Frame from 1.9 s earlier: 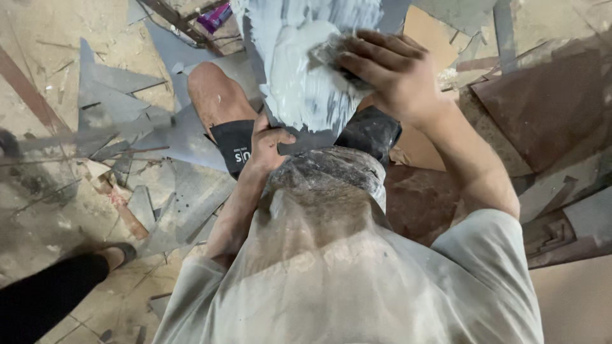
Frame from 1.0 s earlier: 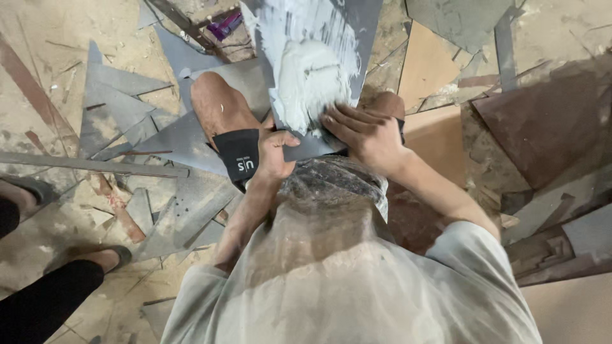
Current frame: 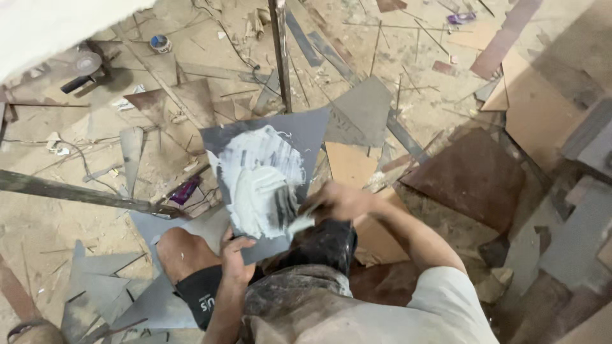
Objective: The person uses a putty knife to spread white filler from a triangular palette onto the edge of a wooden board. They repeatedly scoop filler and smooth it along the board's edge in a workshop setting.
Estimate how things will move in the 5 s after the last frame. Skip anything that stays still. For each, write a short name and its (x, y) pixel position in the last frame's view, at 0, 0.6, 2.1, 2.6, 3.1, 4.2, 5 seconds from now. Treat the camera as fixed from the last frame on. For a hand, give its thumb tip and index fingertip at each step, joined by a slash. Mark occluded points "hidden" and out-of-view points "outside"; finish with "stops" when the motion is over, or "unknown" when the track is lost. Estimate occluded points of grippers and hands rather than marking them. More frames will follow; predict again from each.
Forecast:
dark triangular palette with white filler: (263, 182) (232, 193) (235, 203) (232, 205) (229, 203) (243, 208) (237, 203)
flat putty knife: (308, 214) outside (242, 51) outside outside (237, 58) outside
left hand: (251, 242)/(248, 215) (237, 259)/(231, 233) (239, 259)/(234, 233) (236, 256)/(233, 234) (229, 261)/(218, 239) (242, 261)/(228, 237) (234, 256)/(229, 231)
right hand: (314, 214)/(299, 207) outside (277, 76)/(269, 46) outside (351, 2)/outside (274, 84)/(267, 57) outside

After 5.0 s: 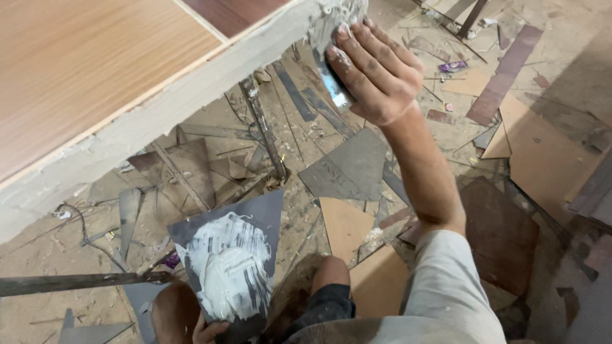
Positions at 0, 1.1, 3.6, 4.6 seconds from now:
dark triangular palette with white filler: (230, 263) (232, 264) (221, 249) (252, 229)
flat putty knife: (337, 50) (247, 155) (366, 108) (455, 162)
left hand: (224, 325)/(221, 294) (229, 324)/(225, 291) (198, 326)/(184, 270) (226, 299)/(226, 264)
right hand: (337, 61)/(336, 54) (278, 183)/(271, 169) (361, 83)/(361, 86) (440, 179)/(456, 160)

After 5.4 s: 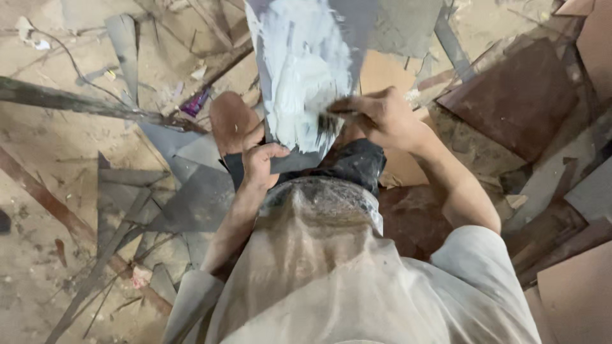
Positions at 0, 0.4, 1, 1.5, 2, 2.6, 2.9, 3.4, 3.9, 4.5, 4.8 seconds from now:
dark triangular palette with white filler: (306, 67) (303, 70) (276, 84) (276, 81) (274, 84) (274, 88) (269, 91) (279, 95) (275, 102) (259, 114) (266, 106)
flat putty knife: (337, 115) outside outside outside outside outside outside outside hidden hidden outside
left hand: (281, 150)/(285, 115) (273, 140)/(274, 104) (252, 149)/(248, 115) (254, 144)/(250, 112) (255, 146)/(249, 117) (256, 148)/(249, 117) (255, 150)/(248, 121) (263, 150)/(257, 119) (263, 159)/(255, 128) (251, 161)/(249, 138) (252, 163)/(247, 133)
right hand: (355, 118)/(336, 107) outside outside outside unknown

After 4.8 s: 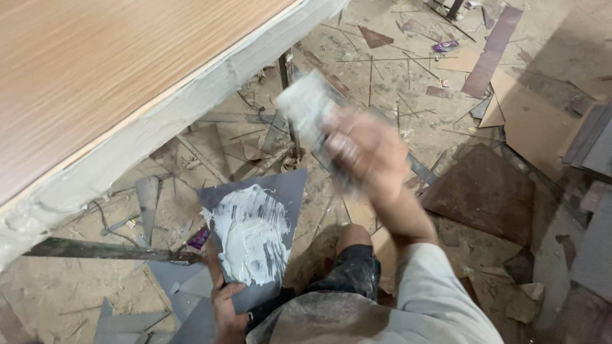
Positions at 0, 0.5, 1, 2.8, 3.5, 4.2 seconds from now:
dark triangular palette with white filler: (251, 234) (249, 232) (256, 228) (288, 190) (544, 101) outside
flat putty knife: (318, 124) (350, 18) (352, 33) (339, 142) outside outside
left hand: (239, 286)/(235, 259) (237, 283)/(233, 258) (247, 277)/(239, 251) (263, 266)/(258, 242) (480, 185)/(480, 159) outside
right hand: (320, 156)/(327, 134) (346, 33)/(348, 20) (351, 50)/(345, 43) (384, 137)/(367, 116) outside outside

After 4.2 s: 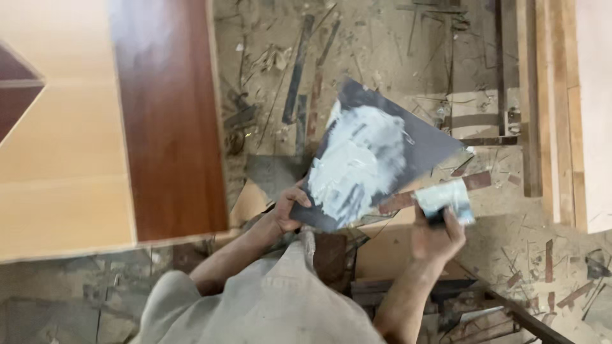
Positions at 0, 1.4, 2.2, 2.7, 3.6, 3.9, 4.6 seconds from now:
dark triangular palette with white filler: (363, 158) outside outside outside outside outside outside
flat putty knife: (444, 204) outside outside outside outside outside outside
left hand: (307, 203)/(327, 175) outside outside outside outside outside outside
right hand: (450, 213)/(454, 191) outside outside outside outside outside outside

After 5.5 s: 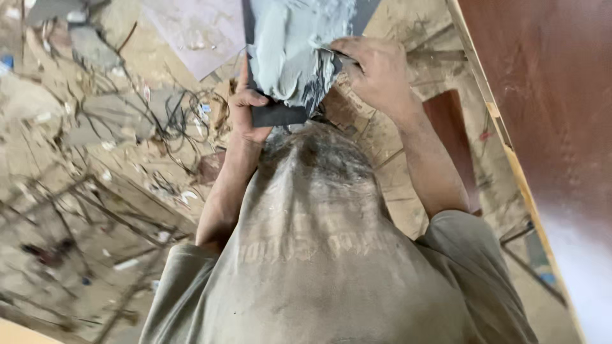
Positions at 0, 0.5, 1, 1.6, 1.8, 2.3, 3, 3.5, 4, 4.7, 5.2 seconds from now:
dark triangular palette with white filler: (301, 33) outside outside outside outside (427, 5) outside outside outside outside outside
flat putty knife: (339, 57) outside outside outside outside (338, 25) (401, 55) (372, 42) (417, 23) (410, 23) (415, 20)
left hand: (259, 100)/(255, 44) outside outside outside outside outside outside outside outside outside outside
right hand: (344, 53)/(336, 45) outside outside outside outside (331, 21)/(335, 21) (398, 65)/(402, 61) (369, 41)/(373, 45) (407, 25)/(415, 21) (412, 30)/(417, 27) (408, 17)/(413, 20)

